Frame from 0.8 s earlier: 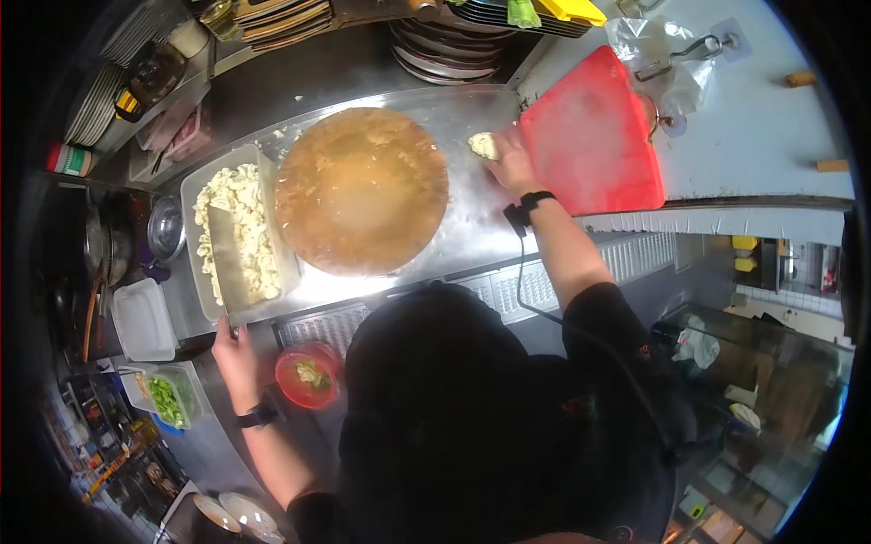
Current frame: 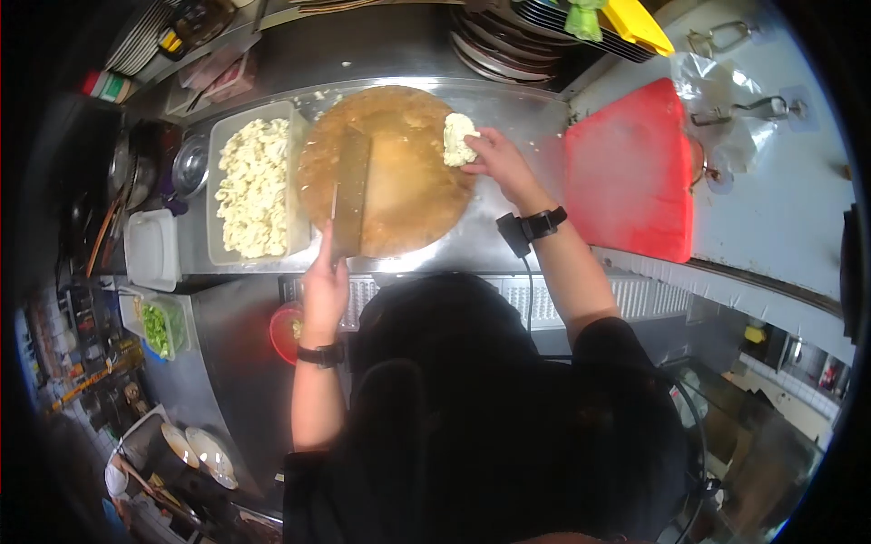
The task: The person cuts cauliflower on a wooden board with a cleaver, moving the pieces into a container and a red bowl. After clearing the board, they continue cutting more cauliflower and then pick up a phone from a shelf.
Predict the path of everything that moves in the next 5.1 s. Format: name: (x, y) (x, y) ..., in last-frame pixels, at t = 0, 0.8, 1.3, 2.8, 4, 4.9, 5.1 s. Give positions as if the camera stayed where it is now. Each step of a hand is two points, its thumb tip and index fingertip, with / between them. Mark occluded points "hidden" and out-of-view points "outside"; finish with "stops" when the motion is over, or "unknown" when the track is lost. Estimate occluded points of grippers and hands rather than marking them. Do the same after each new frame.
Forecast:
steel cleaver: (351, 193) (338, 181) (343, 174) (359, 176) (367, 162) (365, 176) (365, 176)
large cauliflower chunk: (459, 140) (395, 131) (392, 132) (467, 105) (466, 154) (392, 143) (392, 143)
left hand: (341, 262)/(325, 221) (322, 264)/(315, 217) (326, 268)/(313, 219) (332, 262)/(327, 217) (350, 223)/(355, 196) (338, 355)/(354, 356) (321, 348)/(346, 355)
right hand: (467, 137)/(468, 134) (402, 128)/(401, 120) (389, 142)/(393, 130) (469, 120)/(483, 100) (469, 169)/(482, 144) (497, 322)/(493, 324) (480, 303)/(467, 315)

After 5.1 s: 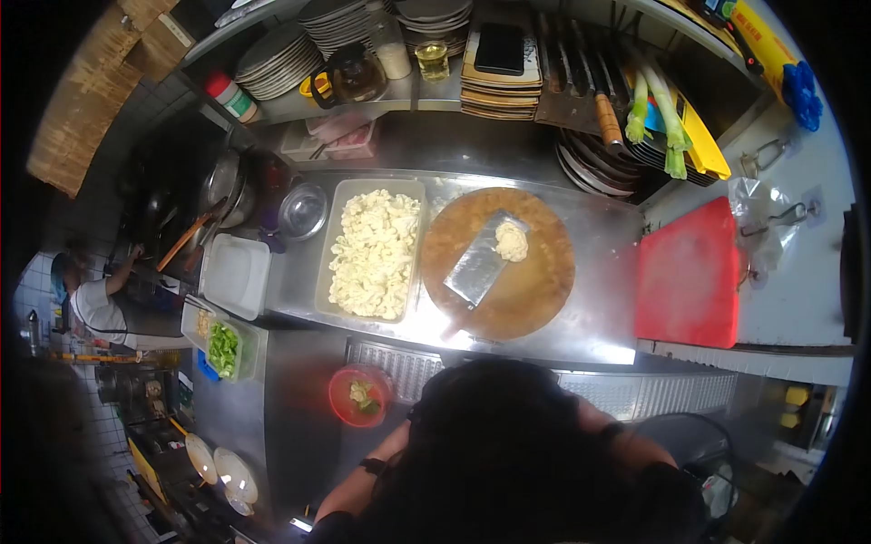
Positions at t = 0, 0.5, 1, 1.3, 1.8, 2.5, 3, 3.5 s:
left hand: (415, 409)/(433, 420) (353, 332)/(350, 332) (380, 288)/(373, 265) (382, 313)/(370, 290) (380, 320)/(362, 298) (394, 321)/(356, 299) (386, 318)/(348, 294) (446, 158)/(400, 111)
right hand: (564, 386)/(547, 397) (571, 384)/(570, 386) (578, 419)/(586, 395) (607, 372)/(599, 355) (550, 207)/(551, 196) (531, 248)/(535, 219) (547, 267)/(553, 230) (583, 371)/(596, 348)

